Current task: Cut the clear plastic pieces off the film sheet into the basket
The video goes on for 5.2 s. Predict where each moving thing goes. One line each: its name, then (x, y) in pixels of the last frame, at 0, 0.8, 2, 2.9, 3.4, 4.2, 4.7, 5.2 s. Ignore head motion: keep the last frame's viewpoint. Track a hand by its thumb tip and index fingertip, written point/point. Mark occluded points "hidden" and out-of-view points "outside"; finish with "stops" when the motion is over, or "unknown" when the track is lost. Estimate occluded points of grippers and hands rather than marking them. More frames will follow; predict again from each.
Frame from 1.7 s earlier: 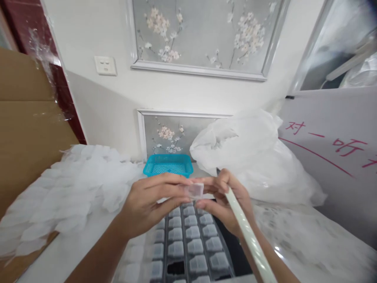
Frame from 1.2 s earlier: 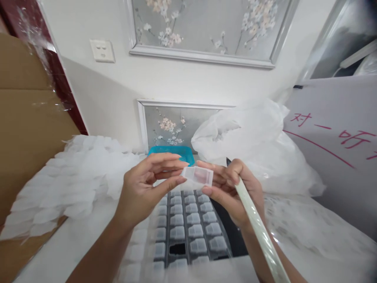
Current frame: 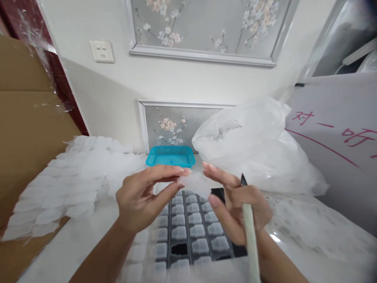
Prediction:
pale green craft knife: (250, 234) (242, 224) (272, 273) outside outside outside outside outside
first bunch of clear plastic pieces: (198, 183) (196, 174) hidden hidden hidden hidden hidden hidden
left hand: (182, 183)/(182, 171) (181, 169)/(184, 162) (219, 242)/(227, 243) (212, 264)/(215, 255) (210, 273)/(210, 266) (176, 239)/(183, 232) (183, 279)/(185, 266) (176, 240)/(177, 241)
right hand: (211, 196)/(227, 211) (202, 188)/(228, 197) (235, 252)/(247, 262) (221, 277)/outside (219, 274)/outside (212, 273)/outside (196, 281)/outside (195, 281)/outside

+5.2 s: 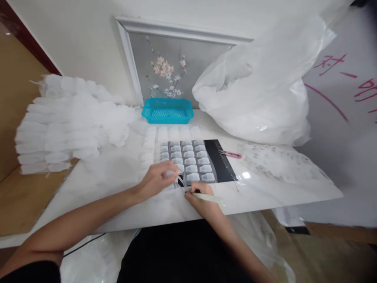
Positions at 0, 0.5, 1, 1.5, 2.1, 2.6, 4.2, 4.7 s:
pale green craft knife: (205, 197) (238, 119) (216, 110) (216, 110) (238, 102) (241, 102) (199, 113) (204, 161)
first bunch of clear plastic pieces: hidden (178, 119) (173, 121) (175, 125) (180, 124) (180, 125) (169, 103) (174, 110)
left hand: (177, 172)/(177, 172) (175, 117)/(169, 116) (171, 110)/(166, 107) (177, 120)/(175, 107) (193, 114)/(185, 85) (193, 123)/(189, 83) (180, 100)/(166, 79) (163, 151)/(163, 141)
right hand: (190, 193)/(196, 197) (192, 87)/(174, 93) (180, 94)/(182, 90) (178, 97)/(174, 99) (196, 96)/(191, 107) (193, 98)/(195, 112) (183, 106)/(180, 104) (183, 157)/(186, 166)

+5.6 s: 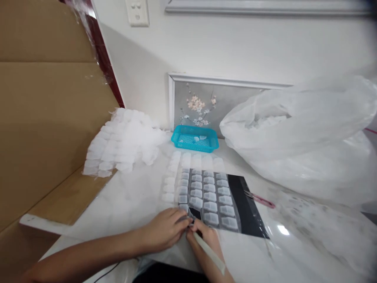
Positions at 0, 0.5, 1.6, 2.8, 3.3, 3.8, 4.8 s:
pale green craft knife: (207, 248) (202, 245) (182, 242) hidden hidden (268, 135) (252, 161)
second bunch of clear plastic pieces: (184, 219) (155, 191) hidden hidden hidden (210, 141) (202, 147)
left hand: (182, 229)/(191, 222) (150, 190)/(154, 187) (160, 220)/(167, 218) unknown
right hand: (189, 231)/(191, 237) (191, 231)/(196, 238) (169, 232)/(170, 238) unknown

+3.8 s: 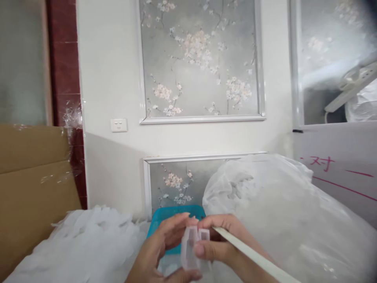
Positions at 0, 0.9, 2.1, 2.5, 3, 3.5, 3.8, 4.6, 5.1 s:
pale green craft knife: (252, 255) outside hidden hidden hidden hidden hidden hidden hidden
second bunch of clear plastic pieces: (195, 248) (189, 252) (165, 233) stops
left hand: (196, 273)/(187, 219) (194, 258)/(187, 221) unknown
right hand: (193, 245)/(197, 234) outside/(216, 271) unknown

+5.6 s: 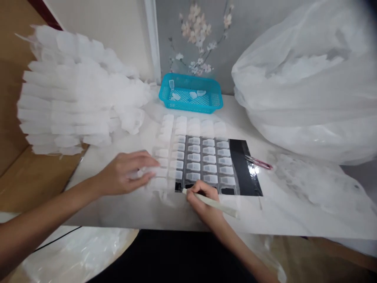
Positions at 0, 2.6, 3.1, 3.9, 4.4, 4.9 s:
pale green craft knife: (210, 202) hidden hidden (281, 77) (283, 82) (271, 90)
third bunch of clear plastic pieces: (147, 171) hidden hidden (239, 68) (242, 74) (229, 75)

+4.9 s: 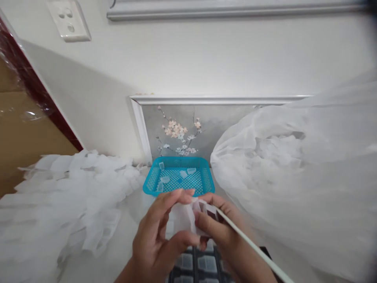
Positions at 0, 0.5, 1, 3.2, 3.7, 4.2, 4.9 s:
pale green craft knife: (252, 244) (266, 246) (253, 244) hidden hidden outside outside
third bunch of clear plastic pieces: (190, 218) (200, 212) (198, 206) (199, 268) (206, 270) (211, 240) (212, 225)
left hand: (190, 239)/(176, 198) (177, 218)/(175, 189) (175, 212)/(170, 194) unknown
right hand: (187, 210)/(192, 214) (198, 197)/(198, 196) (196, 199)/(198, 203) outside/(214, 245) outside/(218, 254) (210, 243)/(220, 228) (212, 223)/(206, 202)

